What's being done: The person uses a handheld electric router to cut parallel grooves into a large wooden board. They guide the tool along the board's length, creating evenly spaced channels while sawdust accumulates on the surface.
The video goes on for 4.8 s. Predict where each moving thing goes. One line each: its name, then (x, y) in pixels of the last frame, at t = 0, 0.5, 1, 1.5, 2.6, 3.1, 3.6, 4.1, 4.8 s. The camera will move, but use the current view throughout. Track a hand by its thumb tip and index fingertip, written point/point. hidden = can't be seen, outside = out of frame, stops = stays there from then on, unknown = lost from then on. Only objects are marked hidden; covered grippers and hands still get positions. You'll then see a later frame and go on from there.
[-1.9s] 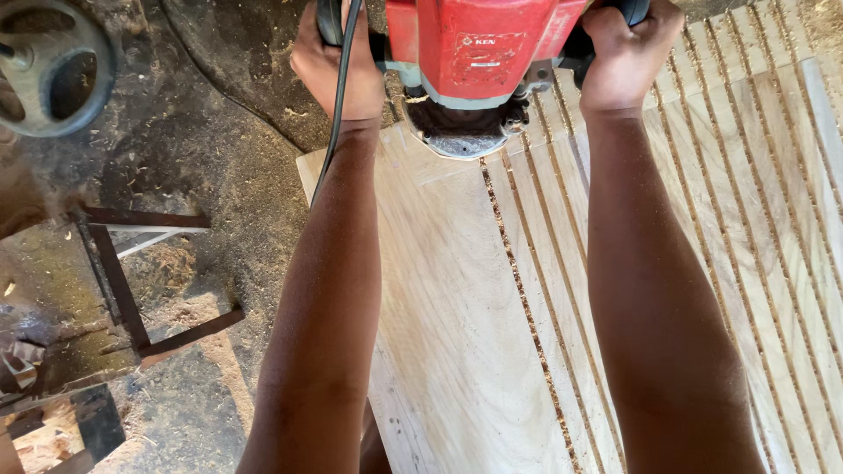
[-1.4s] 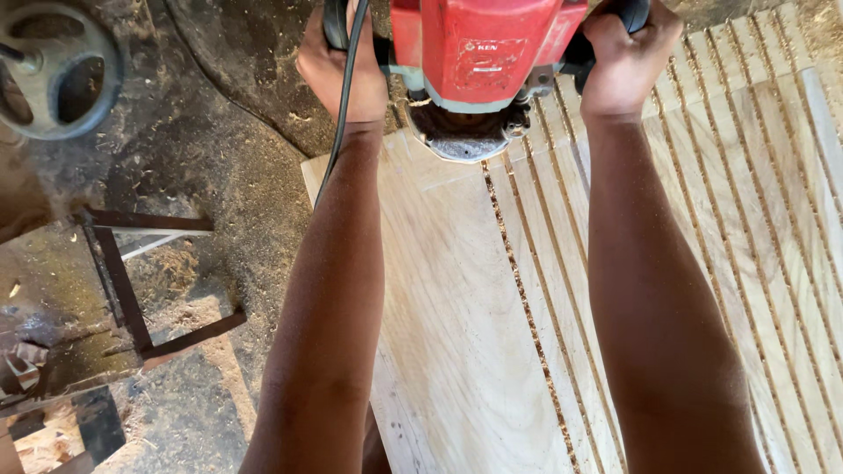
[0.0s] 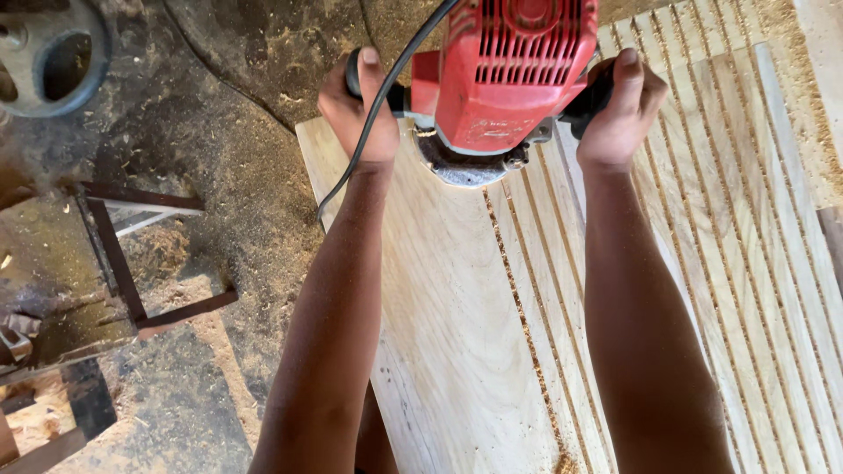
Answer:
red electric router: (494, 82) (479, 90) (482, 93) (489, 91) (488, 63) (500, 66) (504, 73) (507, 76) (509, 78)
left hand: (367, 52)/(380, 78) (357, 38)/(362, 55) (357, 31)/(359, 51) (363, 36)/(371, 67) (360, 19)/(373, 52) (375, 23)/(386, 49) (370, 29)/(379, 48) (372, 33)/(387, 52) (372, 40)/(385, 67)
right hand: (637, 55)/(602, 88) (641, 44)/(633, 43) unknown

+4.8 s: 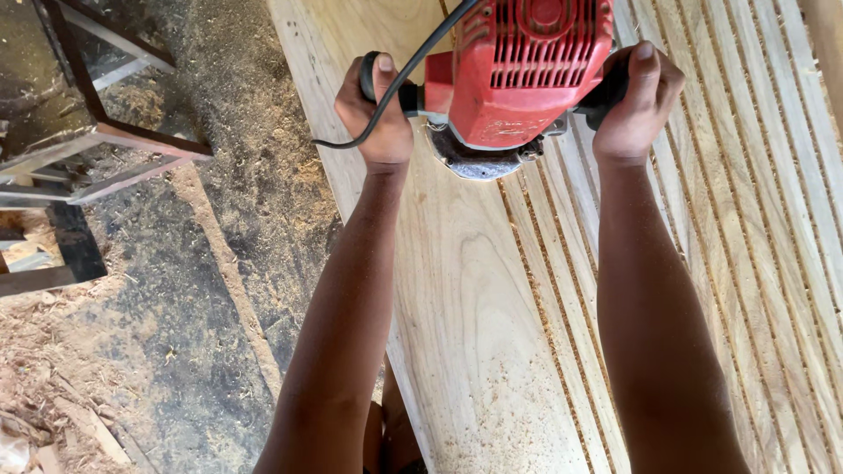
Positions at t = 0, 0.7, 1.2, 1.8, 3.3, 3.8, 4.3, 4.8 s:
red electric router: (514, 86) (509, 88) (516, 81) (521, 87) (518, 82) (518, 78) (527, 73) (543, 77)
left hand: (384, 57)/(395, 81) (381, 60)/(393, 77) (385, 60)/(395, 79) (386, 66)/(396, 84) (388, 64)/(399, 85) (383, 65)/(392, 81) (390, 68)/(395, 81) (399, 74)/(399, 88)
right hand: (651, 47)/(611, 79) (644, 49)/(609, 80) (641, 50)/(608, 76) (650, 52)/(619, 80) (646, 54)/(613, 78) (649, 46)/(618, 66) (650, 40)/(639, 43) (644, 49)/(652, 31)

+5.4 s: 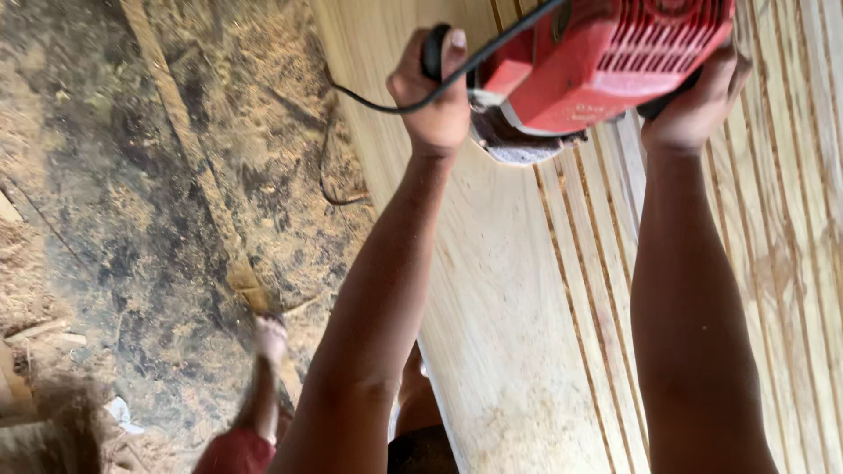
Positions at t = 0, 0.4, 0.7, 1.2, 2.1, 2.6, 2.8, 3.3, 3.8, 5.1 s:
red electric router: (580, 68) (582, 79) (581, 80) (582, 83) (575, 95) (577, 108) (580, 108) (581, 113) (588, 116) (580, 127)
left hand: (458, 37)/(455, 55) (455, 34)/(452, 59) (456, 34)/(455, 57) (453, 43)/(453, 67) (453, 50)/(451, 80) (459, 55)/(459, 77) (462, 58)/(466, 76) (466, 64)/(466, 91) (470, 71)/(470, 97) (472, 78)/(469, 111)
right hand: (700, 56)/(699, 40) (731, 49)/(713, 53) (728, 57)/(710, 59) (720, 66)/(707, 69) (723, 75)/(708, 80) (723, 82)/(704, 91) (721, 90)/(692, 105) (719, 102)/(683, 124) (720, 110)/(689, 128) (713, 104)/(681, 135)

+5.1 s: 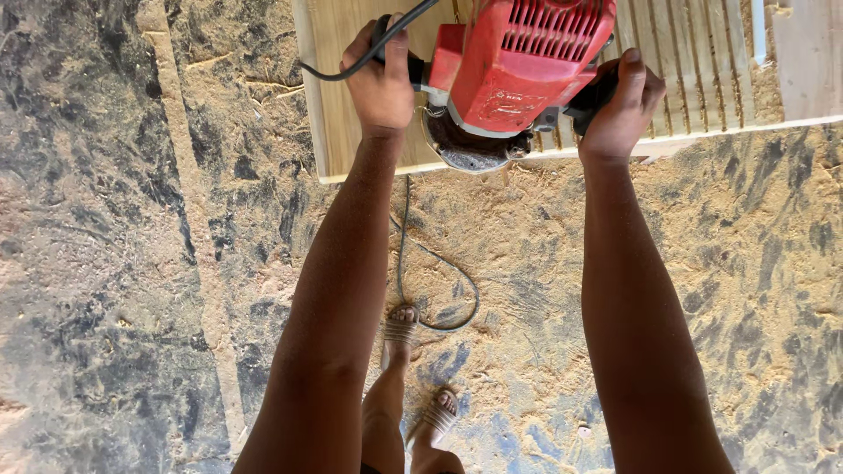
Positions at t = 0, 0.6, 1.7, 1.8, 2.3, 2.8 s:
red electric router: (510, 72) (515, 60) (525, 75) (521, 94) (511, 118) (521, 118)
left hand: (397, 21)/(400, 53) (398, 16)/(403, 50) (400, 28)/(413, 55) (396, 39)/(412, 65) (406, 58)/(417, 77) (414, 60)/(420, 77)
right hand: (636, 51)/(610, 78) (640, 52)/(604, 86) (659, 65)/(615, 88) (646, 78)/(603, 99) (619, 121)/(585, 131) (629, 125)/(596, 136)

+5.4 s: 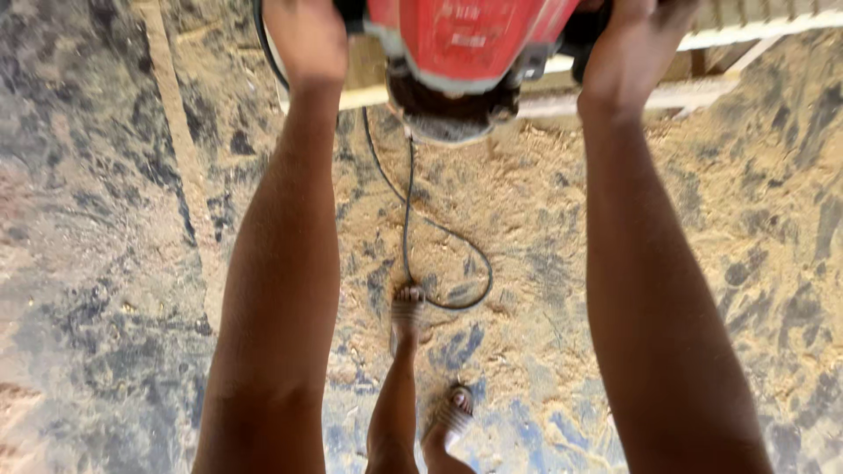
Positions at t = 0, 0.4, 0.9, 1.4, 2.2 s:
red electric router: (461, 42) outside outside outside outside

